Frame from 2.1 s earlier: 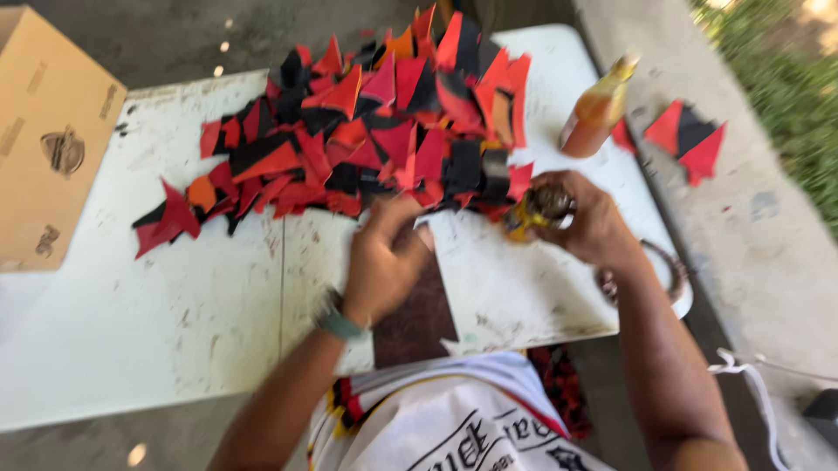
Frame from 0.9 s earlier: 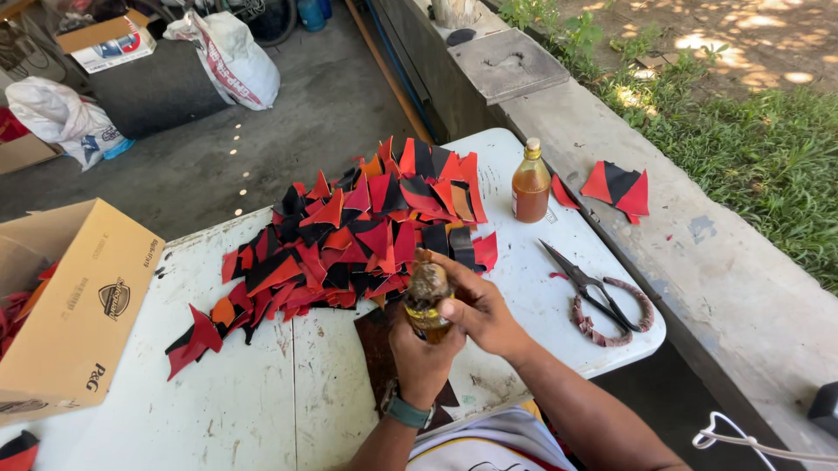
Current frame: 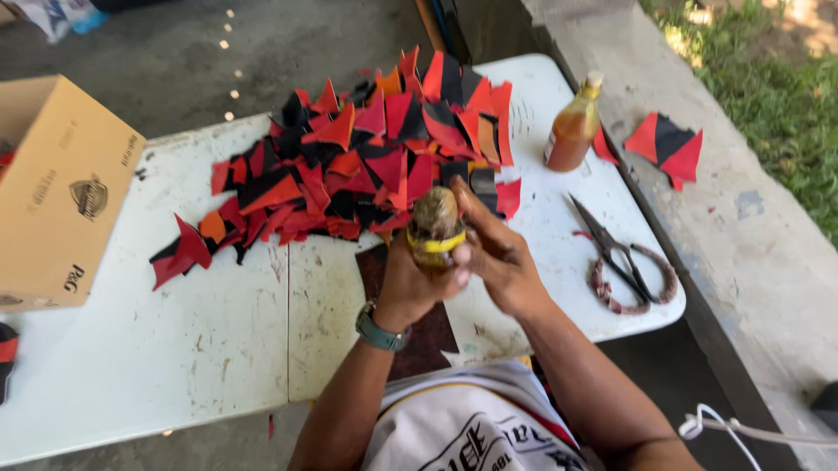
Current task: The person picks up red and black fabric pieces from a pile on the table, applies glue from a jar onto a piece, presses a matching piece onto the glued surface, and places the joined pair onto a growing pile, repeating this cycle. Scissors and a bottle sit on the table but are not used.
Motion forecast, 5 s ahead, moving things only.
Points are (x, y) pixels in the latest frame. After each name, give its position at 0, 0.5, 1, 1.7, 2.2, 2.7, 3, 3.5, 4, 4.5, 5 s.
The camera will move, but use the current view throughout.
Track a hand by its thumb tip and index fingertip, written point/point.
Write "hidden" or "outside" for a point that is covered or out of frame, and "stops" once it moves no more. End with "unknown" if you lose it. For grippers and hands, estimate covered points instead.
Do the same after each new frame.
yellow-labeled glue jar: (436, 233) (420, 234) (456, 264) (784, 187) (789, 222) (766, 232) stops
red and black fabric patchwork: (665, 145) (665, 145) (665, 145) (665, 145) (665, 145) (665, 145) (690, 130) (446, 264) (445, 276) (376, 278) (387, 303)
left hand: (465, 269)/(453, 227) (444, 267)/(449, 228) (478, 297)/(467, 253) (525, 306)/(515, 248) (503, 303)/(492, 256) (462, 287)/(445, 255) (453, 292)/(438, 266) (423, 255)/(439, 245) (435, 270)/(439, 249) (372, 266)/(371, 250) (384, 289)/(377, 274)
right hand: (455, 254)/(454, 195) (469, 284)/(452, 255) (501, 231)/(485, 233) (736, 193)/outside (740, 228)/outside (664, 160)/(730, 96) (693, 163)/(744, 105) (506, 273)/(501, 249) (478, 280)/(484, 229) (455, 311)/(453, 240) (434, 295)/(438, 233)

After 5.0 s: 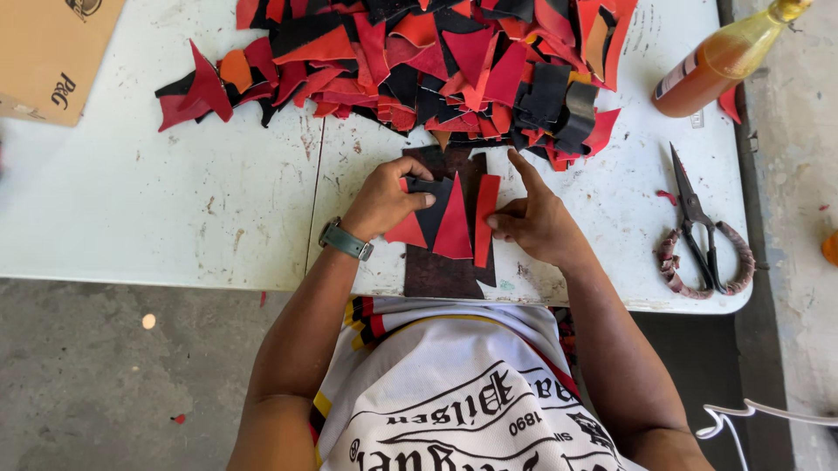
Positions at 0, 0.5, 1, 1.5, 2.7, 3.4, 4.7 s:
red and black fabric patchwork: (432, 216) (440, 217) (435, 217) (437, 217) (437, 217) (437, 217) (450, 212)
small pointed red fabric scrap: (729, 102) (729, 102) (729, 102) (782, 146) (473, 163) (481, 213) (559, 231)
left hand: (430, 200)/(426, 181) (436, 202)/(429, 182) (419, 207)/(408, 172) (416, 171)/(406, 153) (475, 166)/(460, 147) (438, 237)/(460, 218) (464, 222)/(450, 168)
right hand: (491, 223)/(514, 151) (481, 224)/(512, 144) (738, 111)/outside (816, 154)/outside (490, 183)/(517, 102) (492, 236)/(519, 159) (586, 240)/(596, 175)

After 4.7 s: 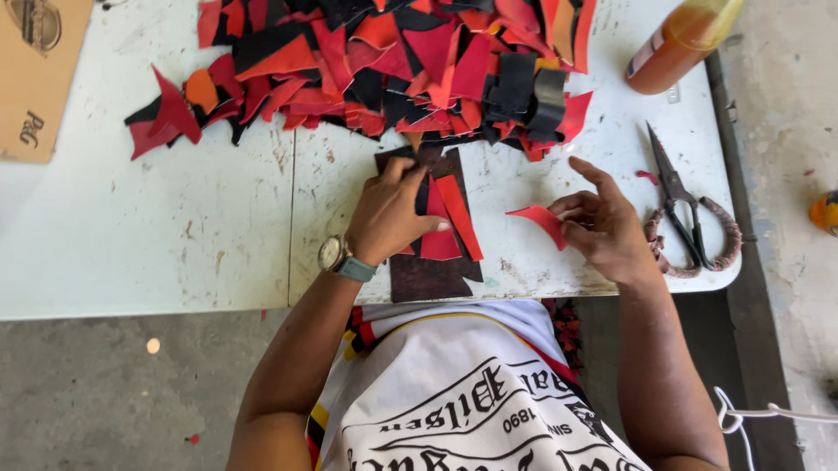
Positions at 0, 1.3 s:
red and black fabric patchwork: (427, 216) (501, 231)
narrow red-orange fabric strip: (458, 217) (547, 186)
small pointed red fabric scrap: (541, 222) (521, 203)
left hand: (443, 224)/(424, 170) (515, 198)/(505, 174)
right hand: (566, 230)/(570, 163) (529, 230)/(551, 171)

